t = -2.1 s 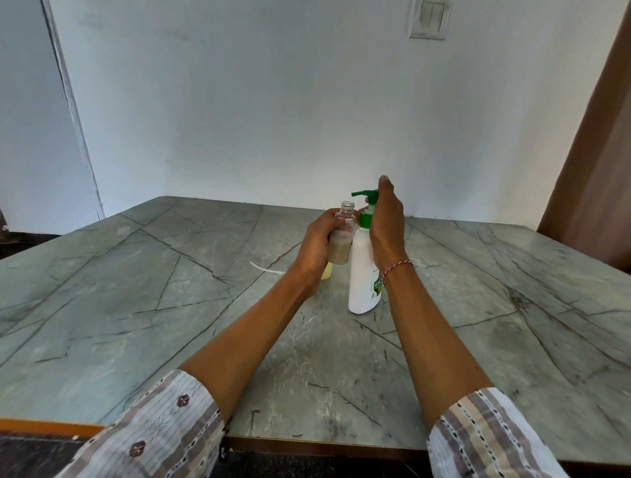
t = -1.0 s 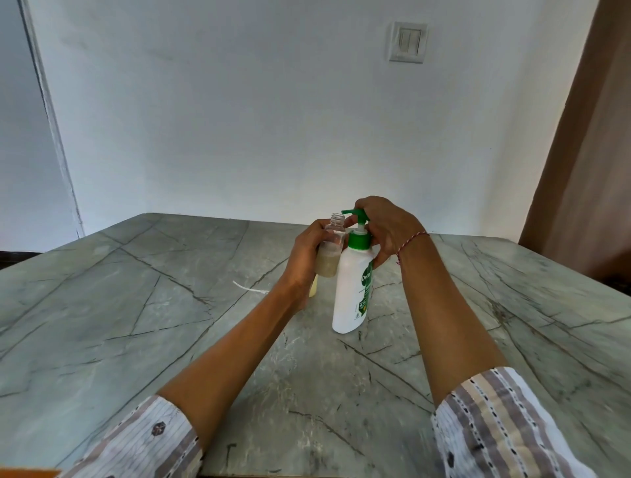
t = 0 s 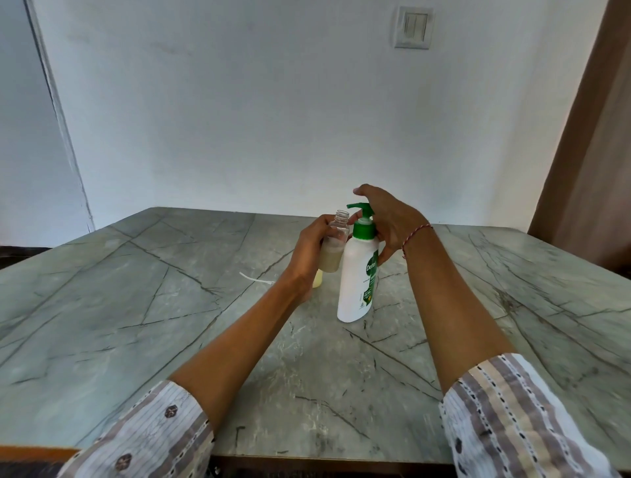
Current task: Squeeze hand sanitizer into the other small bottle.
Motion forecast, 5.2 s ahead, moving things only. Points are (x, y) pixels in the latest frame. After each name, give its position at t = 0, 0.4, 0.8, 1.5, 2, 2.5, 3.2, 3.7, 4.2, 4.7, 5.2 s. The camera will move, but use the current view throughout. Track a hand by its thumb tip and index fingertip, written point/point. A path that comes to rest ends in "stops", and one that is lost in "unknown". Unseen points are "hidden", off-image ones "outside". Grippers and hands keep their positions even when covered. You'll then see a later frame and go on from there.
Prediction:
left hand: (337, 226)/(353, 224) (336, 227)/(352, 223) (335, 223)/(352, 221) (336, 225)/(352, 223) (330, 223)/(351, 219) (324, 220)/(344, 215) stops
right hand: (351, 194)/(350, 214) (355, 202)/(352, 211) (353, 206)/(352, 212) (372, 191)/(372, 191) (330, 252)/(365, 194) (326, 260)/(361, 192) (324, 257)/(356, 201) (324, 269)/(363, 196) (324, 262)/(360, 199) (322, 259)/(364, 192) (322, 258)/(358, 199)

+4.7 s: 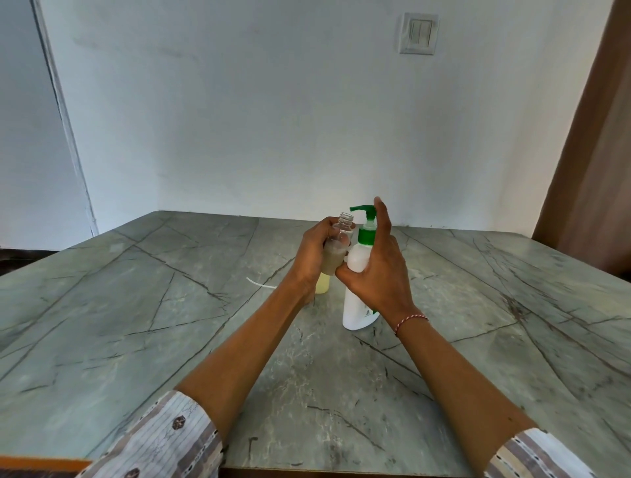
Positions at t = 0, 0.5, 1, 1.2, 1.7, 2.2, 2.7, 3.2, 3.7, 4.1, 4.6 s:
right hand: (330, 265)/(374, 197) (330, 264)/(367, 204) (330, 261)/(378, 194) (332, 265)/(369, 201) (331, 263)/(372, 198) (330, 263)/(364, 203) (329, 260)/(375, 196) (331, 263)/(364, 207) (333, 262)/(372, 196) (331, 262)/(364, 207) (331, 262)/(373, 198)

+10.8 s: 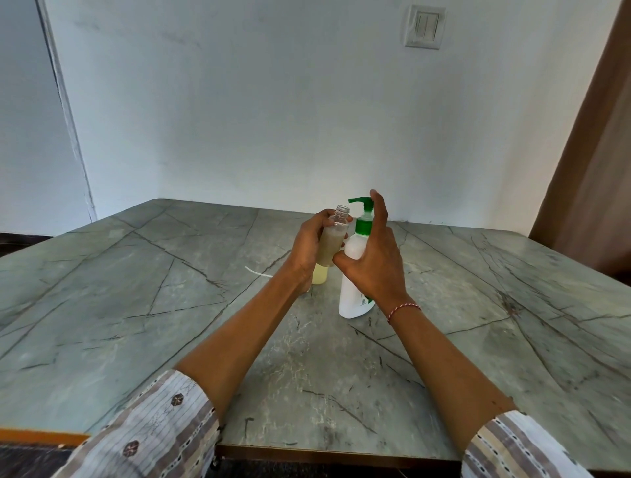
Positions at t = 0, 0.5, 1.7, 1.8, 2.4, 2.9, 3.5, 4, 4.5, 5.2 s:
right hand: (328, 252)/(372, 190) (328, 252)/(365, 198) (329, 255)/(364, 198) (329, 253)/(371, 191) (328, 253)/(363, 198) (329, 252)/(378, 189) (328, 252)/(362, 199) (330, 252)/(379, 186) (325, 253)/(360, 197) (327, 253)/(368, 192)

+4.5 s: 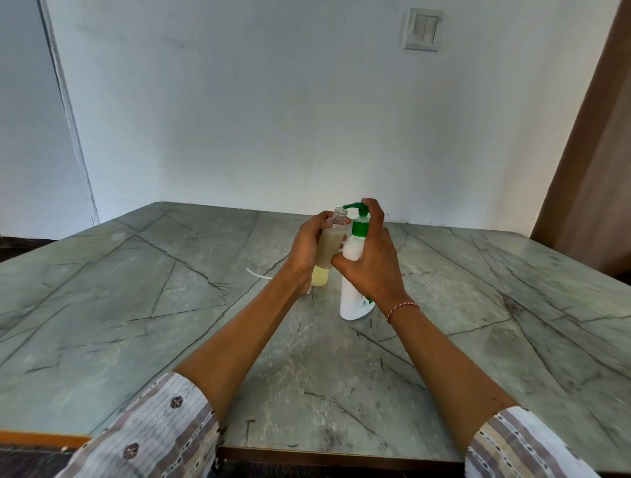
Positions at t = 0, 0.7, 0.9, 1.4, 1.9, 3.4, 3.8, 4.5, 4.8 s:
right hand: (325, 255)/(360, 199) (328, 255)/(368, 194) (328, 255)/(364, 199) (328, 253)/(371, 191) (329, 256)/(363, 202) (329, 253)/(369, 192) (328, 252)/(363, 199) (363, 204)/(364, 188) (371, 190)/(352, 214)

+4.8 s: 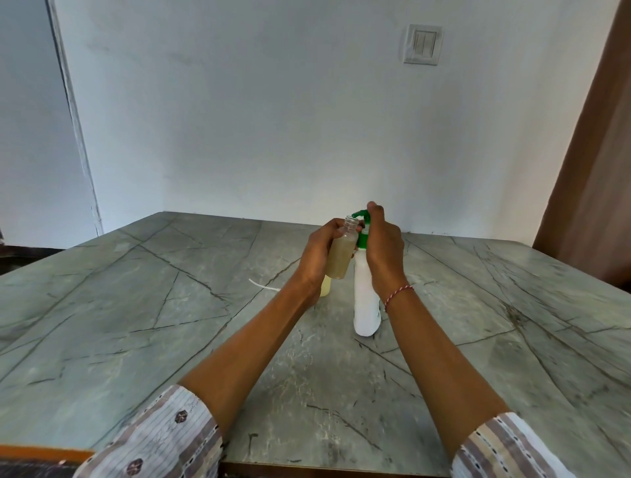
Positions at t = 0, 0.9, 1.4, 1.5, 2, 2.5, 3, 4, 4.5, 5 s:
left hand: (340, 225)/(360, 226) (341, 227)/(365, 228) (332, 219)/(352, 226) (334, 219)/(354, 222) (336, 222)/(348, 218) (333, 224)/(333, 216) (334, 224)/(330, 217) (336, 222)/(351, 229) (333, 222)/(345, 219) (333, 222)/(348, 219)
right hand: (372, 201)/(354, 225) (380, 206)/(367, 227) (377, 207)/(362, 225) (376, 207)/(366, 225) (381, 210)/(369, 223) (378, 210)/(369, 220) (385, 198)/(366, 216) (382, 201)/(366, 214) (379, 211)/(370, 216) (378, 208)/(365, 215)

